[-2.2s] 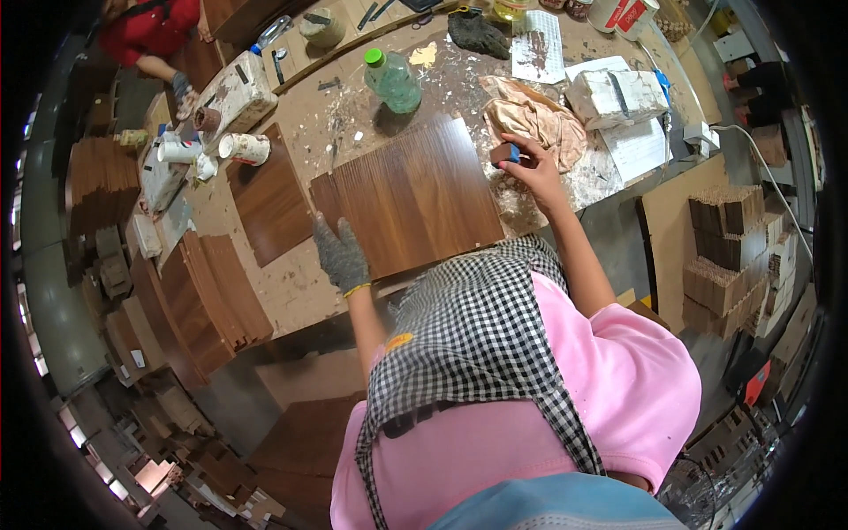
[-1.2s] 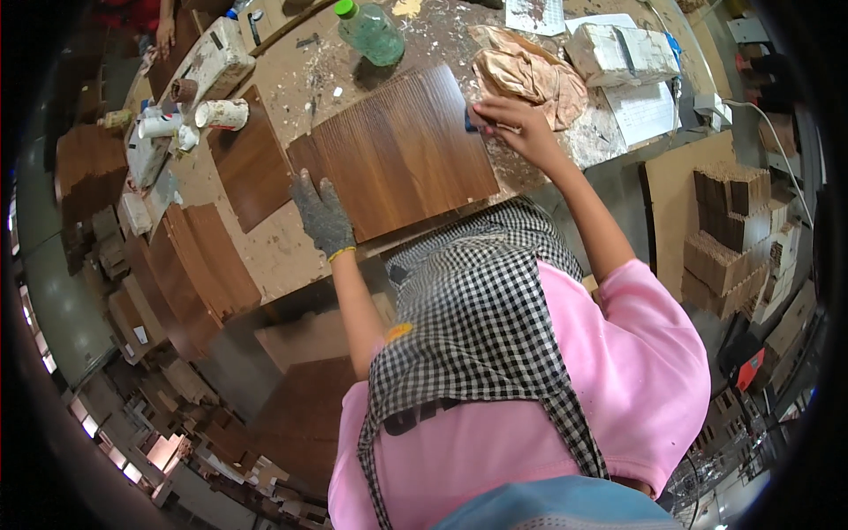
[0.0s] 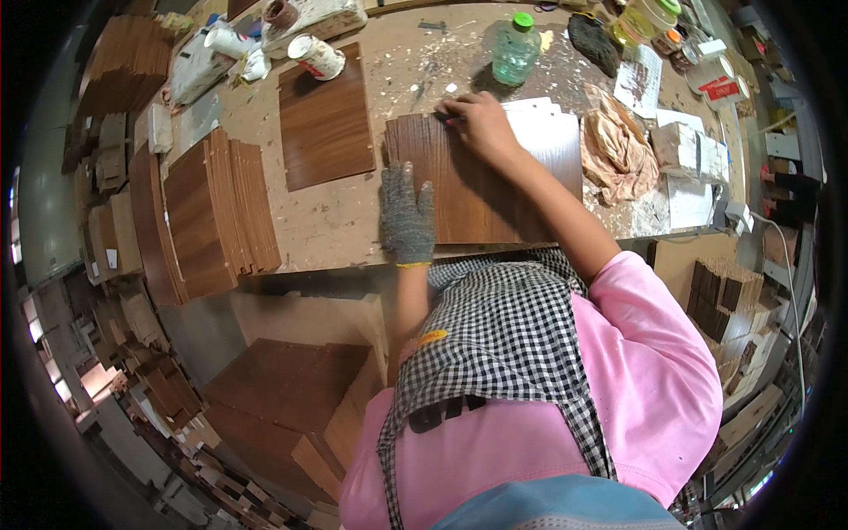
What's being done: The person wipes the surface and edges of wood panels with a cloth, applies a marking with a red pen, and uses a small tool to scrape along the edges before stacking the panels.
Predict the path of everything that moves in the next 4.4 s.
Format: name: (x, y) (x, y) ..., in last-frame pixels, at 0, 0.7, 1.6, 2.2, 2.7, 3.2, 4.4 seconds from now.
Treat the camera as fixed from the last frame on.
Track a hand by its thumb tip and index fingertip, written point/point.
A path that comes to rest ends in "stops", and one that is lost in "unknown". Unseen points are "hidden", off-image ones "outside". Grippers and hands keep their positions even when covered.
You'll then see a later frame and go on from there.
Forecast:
small blue and brown sanding block: (444, 114) (464, 107) (403, 117) (394, 175) (396, 160) (455, 259) (623, 226)
left hand: (425, 188)/(405, 167) (427, 185)/(405, 165) (426, 185)/(406, 165) (432, 217)/(383, 220) (456, 230)/(389, 231) (400, 235)/(380, 217) (413, 159)/(380, 141)
right hand: (456, 123)/(448, 105) (479, 114)/(469, 96) (421, 116)/(410, 108) (416, 173)/(397, 160) (414, 156)/(395, 143) (501, 238)/(474, 220) (614, 226)/(622, 202)

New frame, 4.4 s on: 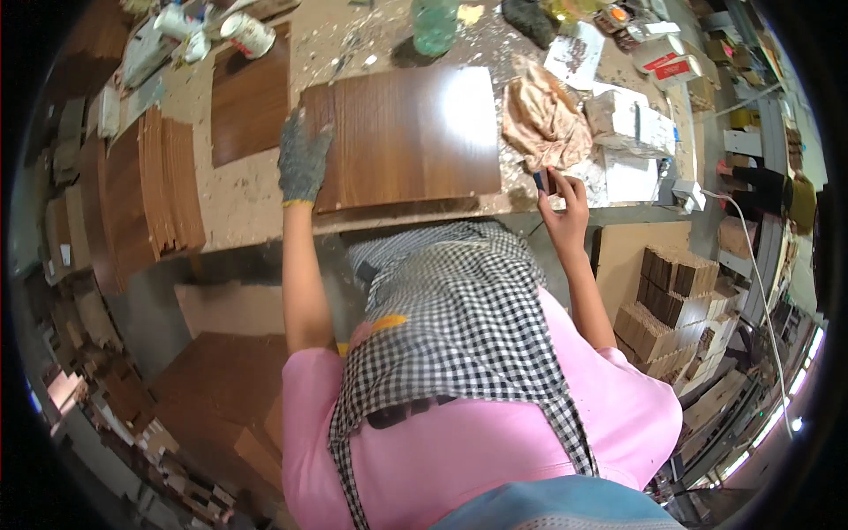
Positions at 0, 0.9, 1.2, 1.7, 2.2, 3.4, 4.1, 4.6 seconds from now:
small blue and brown sanding block: (543, 180) hidden hidden hidden hidden (560, 61) stops
round beige container: hidden outside outside outside (320, 24) stops
thin metal scraper blade: hidden outside outside outside hidden (377, 139) (331, 172) (338, 156)
small cap of brown putty: hidden hidden hidden outside outside (364, 135) (325, 173) (333, 158)
left hand: (329, 128)/(300, 112) (340, 137)/(309, 111) (339, 135)/(308, 110) (344, 133)/(312, 110) (342, 135)/(308, 113) (373, 164)/(369, 139) (315, 186)/(317, 163) (324, 170)/(322, 148)
right hand: (544, 196)/(551, 169) outside outside (322, 12)/outside (315, 8)/(308, 3) (371, 156)/(354, 124) (371, 178)/(340, 163) (379, 171)/(349, 149)

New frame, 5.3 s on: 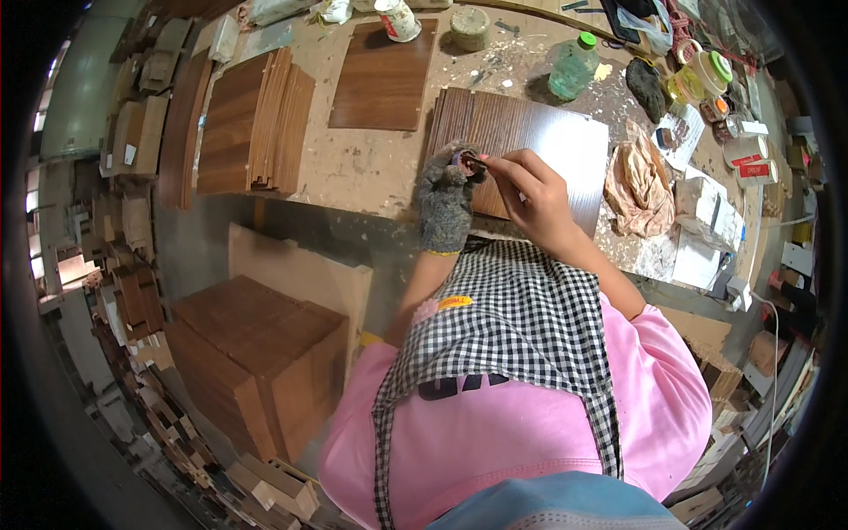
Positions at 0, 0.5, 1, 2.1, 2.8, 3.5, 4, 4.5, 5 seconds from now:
thin metal scraper blade: (476, 159) (480, 163) (478, 171) (476, 168) (483, 167) (467, 209) (450, 204) stops
small cap of brown putty: (466, 160) (462, 161) (463, 170) (462, 172) (462, 170) (442, 129) (457, 135) stops
left hand: (452, 168)/(455, 146) (449, 168)/(459, 148) (448, 173)/(455, 153) (444, 172)/(457, 158) (440, 173)/(458, 159) (442, 137)/(447, 127) (458, 141)/(459, 131) stops
right hand: (499, 174)/(487, 157) (497, 172)/(489, 166) (498, 188)/(488, 170) (495, 179)/(487, 166) (500, 175)/(489, 169) (483, 217)/(472, 199) (470, 212)/(454, 196) stops

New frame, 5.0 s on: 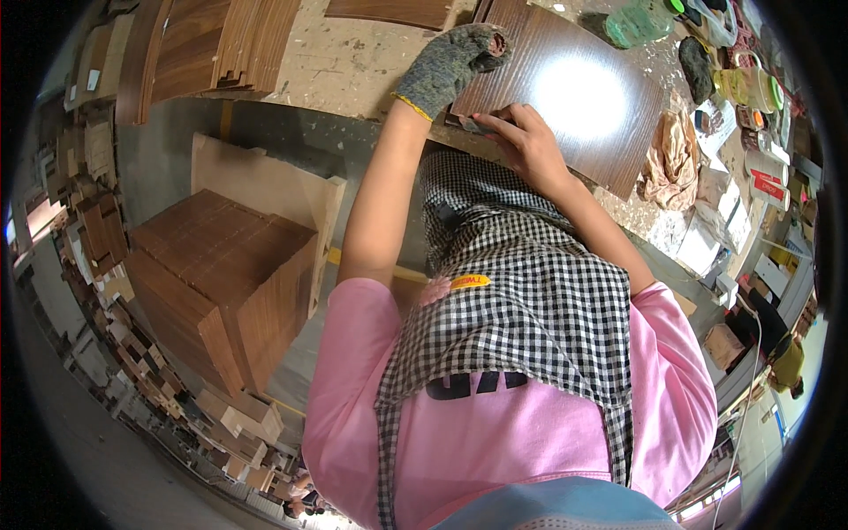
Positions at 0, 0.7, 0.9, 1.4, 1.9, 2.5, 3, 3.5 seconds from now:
thin metal scraper blade: (470, 125) (473, 121) (478, 131) (478, 120) (528, 98) outside hidden outside
small cap of brown putty: (497, 44) (498, 43) (498, 45) (498, 44) (500, 113) (589, 0) hidden hidden
left hand: (490, 58)/(492, 43) (491, 58)/(495, 41) (491, 60)/(494, 44) (495, 62)/(498, 40) (478, 114)/(482, 98) (475, 77)/(479, 50) (360, 127)/(334, 121) (354, 124)/(329, 118)
right hand: (494, 140)/(482, 117) (494, 135)/(481, 113) (501, 142)/(487, 120) (501, 134)/(483, 109) (530, 120)/(530, 102) (550, 10)/outside outside outside

